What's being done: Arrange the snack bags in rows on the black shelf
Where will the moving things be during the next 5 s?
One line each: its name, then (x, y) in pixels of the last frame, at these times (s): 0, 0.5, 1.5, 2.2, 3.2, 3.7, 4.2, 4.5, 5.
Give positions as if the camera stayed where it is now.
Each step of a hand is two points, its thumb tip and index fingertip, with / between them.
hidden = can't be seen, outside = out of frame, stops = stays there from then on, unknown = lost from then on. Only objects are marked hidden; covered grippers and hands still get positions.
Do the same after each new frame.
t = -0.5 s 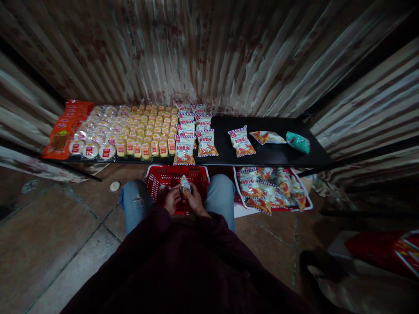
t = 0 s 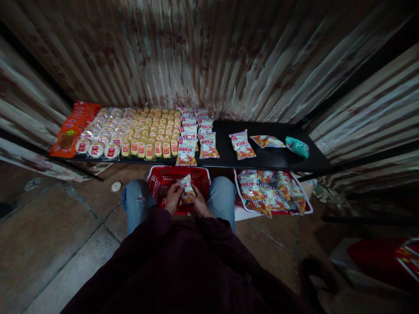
left hand: (184, 186)/(181, 185) (185, 184)/(184, 186) (190, 195)/(183, 185) (188, 192)/(182, 188) (187, 192)/(184, 191) (187, 196)/(184, 191) (186, 197)/(184, 192) (185, 197)/(184, 194) (185, 196)/(184, 195)
right hand: (187, 193)/(189, 184) (189, 192)/(188, 183) (190, 186)/(189, 185) (191, 184)/(190, 182) (193, 182)/(191, 184) stops

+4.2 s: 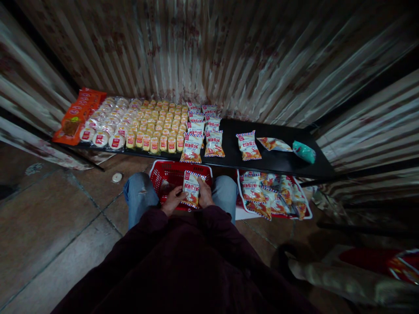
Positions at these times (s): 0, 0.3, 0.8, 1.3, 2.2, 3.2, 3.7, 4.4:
white snack bag with striped edges: (191, 188) (191, 189) (191, 189) (191, 190) (185, 189) (186, 184) (187, 185) (185, 182)
left hand: (189, 193)/(187, 188) (188, 193)/(187, 190) (188, 192)/(187, 191) (188, 193)/(186, 193) (180, 190)/(179, 191) (179, 191)/(177, 187) (183, 193)/(178, 185) (184, 190)/(179, 182)
right hand: (197, 176)/(195, 179) (197, 177)/(195, 180) (197, 177)/(197, 182) (197, 178)/(196, 182) (191, 184)/(189, 184) (192, 190)/(192, 181) (194, 191)/(194, 182) (190, 190)/(192, 180)

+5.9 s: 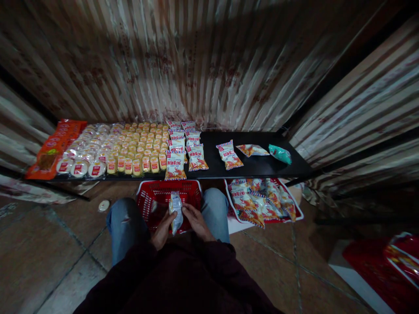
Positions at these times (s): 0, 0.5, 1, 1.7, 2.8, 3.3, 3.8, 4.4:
white snack bag with striped edges: (175, 212) (187, 205) (191, 196) (208, 173) (220, 151) (219, 140) (215, 134) (210, 130)
left hand: (175, 212)/(177, 205) (181, 206)/(181, 197) (184, 199)/(182, 191) (203, 180)/(202, 170) (216, 159)/(213, 148) (218, 147)/(216, 139) (217, 141)/(213, 135) (214, 138)/(212, 134)
right hand: (183, 208)/(179, 206) (188, 207)/(186, 197) (197, 194)/(193, 187) (213, 176)/(214, 168) (223, 152)/(222, 150) (221, 143)/(221, 141) (218, 135)/(218, 133) (214, 132)/(215, 131)

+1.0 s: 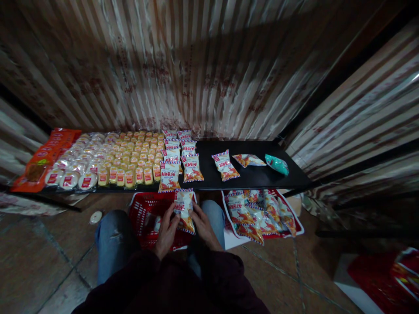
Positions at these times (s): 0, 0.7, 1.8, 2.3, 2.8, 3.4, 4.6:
white snack bag with striped edges: (184, 210) (202, 185) (214, 161) (214, 150) (210, 143) (205, 140) (201, 139)
left hand: (177, 214)/(176, 204) (197, 193)/(195, 182) (211, 170)/(208, 158) (213, 157)/(211, 149) (212, 151)/(209, 144) (209, 147)/(207, 143) (209, 144)/(207, 143)
right hand: (190, 209)/(187, 200) (207, 189)/(209, 180) (218, 163)/(217, 160) (216, 153)/(216, 150) (214, 144)/(213, 142) (210, 141)/(211, 140) (208, 141)/(209, 139)

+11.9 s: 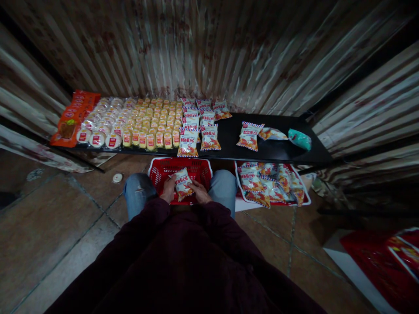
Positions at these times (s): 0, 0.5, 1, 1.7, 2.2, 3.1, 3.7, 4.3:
white snack bag with striped edges: (183, 184) (187, 179) (180, 180) (180, 183) (182, 183) (186, 185) (186, 185) (192, 178)
left hand: (178, 175)/(177, 177) (185, 180)/(183, 178) (186, 177)/(183, 177) (183, 181)/(185, 182) (187, 187)/(183, 183) (183, 182)/(181, 181) (184, 178)/(185, 180) (189, 173)/(187, 173)
right hand: (187, 184)/(186, 181) (189, 183)/(192, 177) (188, 184)/(185, 179) (188, 185)/(187, 180) (187, 188)/(187, 181) (189, 184)/(186, 181) (191, 185)/(187, 178) (196, 180)/(194, 174)

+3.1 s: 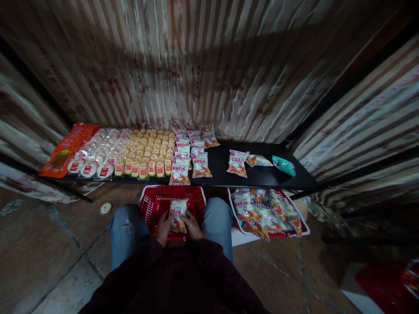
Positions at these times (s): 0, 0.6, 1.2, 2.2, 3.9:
white snack bag with striped edges: (177, 215) (177, 217) (183, 208) (216, 178) (220, 147)
left hand: (174, 212)/(172, 211) (175, 208)/(176, 210) (179, 203)/(178, 202) (211, 170)/(211, 173) (220, 156)/(218, 145)
right hand: (180, 216)/(178, 211) (182, 216)/(178, 209) (187, 211)/(185, 203) (220, 180)/(218, 175) (225, 150)/(226, 146)

